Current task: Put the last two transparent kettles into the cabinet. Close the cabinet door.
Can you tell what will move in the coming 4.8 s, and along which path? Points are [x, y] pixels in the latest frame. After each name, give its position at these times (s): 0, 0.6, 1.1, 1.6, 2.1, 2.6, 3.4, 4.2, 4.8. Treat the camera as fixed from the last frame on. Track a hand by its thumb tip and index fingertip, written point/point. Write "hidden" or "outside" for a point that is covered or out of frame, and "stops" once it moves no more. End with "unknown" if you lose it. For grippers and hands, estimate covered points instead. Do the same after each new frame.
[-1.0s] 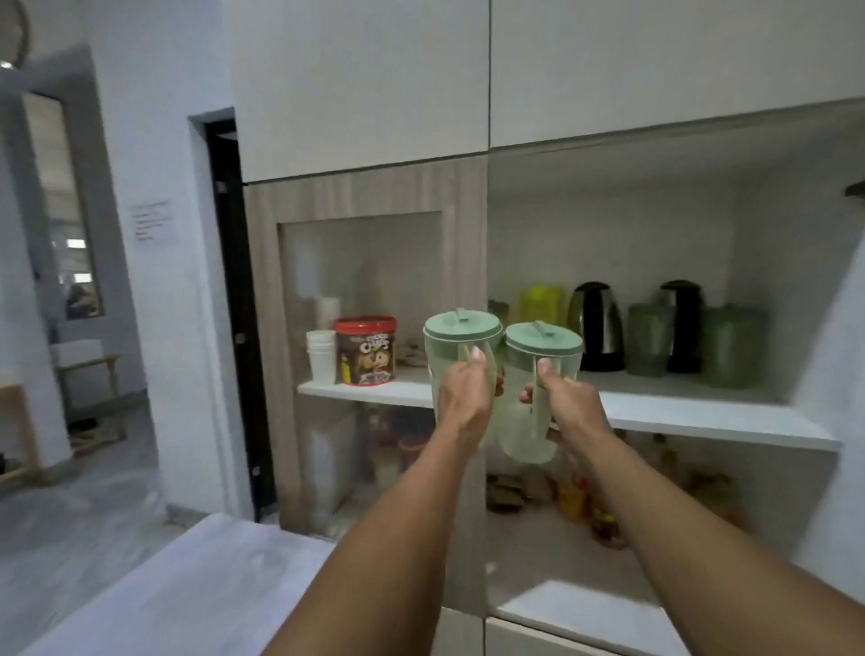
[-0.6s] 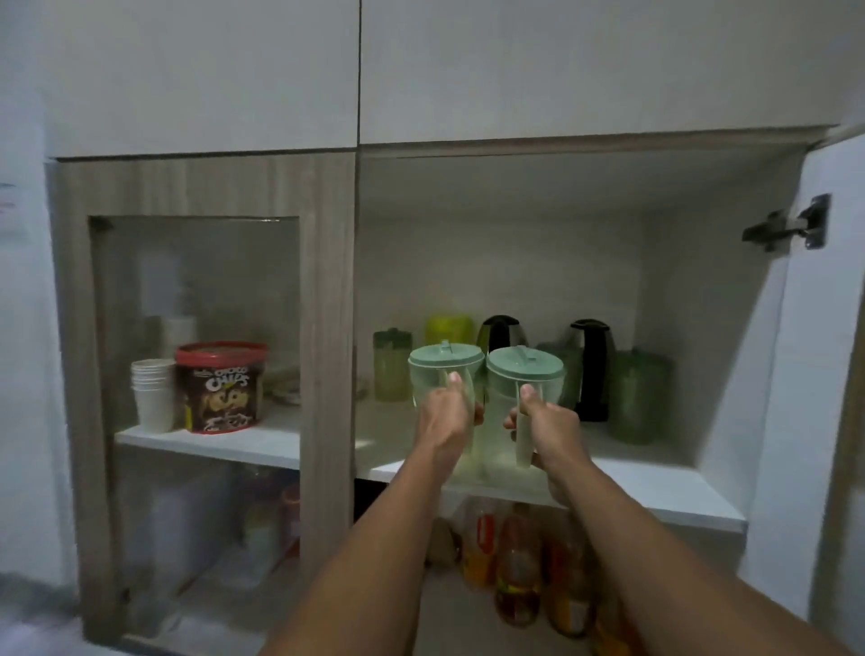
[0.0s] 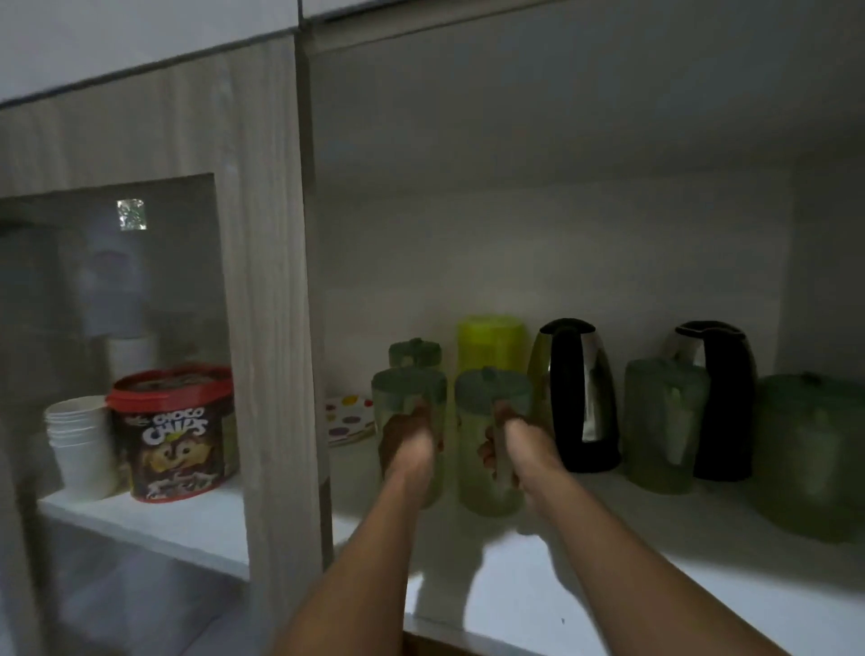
transparent pitcher with green lid: [409, 436] [390, 404] [403, 403] [398, 406] [398, 406] hidden hidden hidden hidden
transparent pitcher with green lid: [492, 441] [468, 405] stops
left hand: [416, 405]/[438, 428] [409, 370]/[382, 387] [428, 389]/[401, 406] [470, 443]/[453, 457] [535, 491]/[522, 477] unknown
right hand: [499, 403]/[486, 435] [466, 372]/[455, 395] [508, 394]/[522, 411] [556, 452]/[575, 483] [610, 509]/[640, 528] unknown

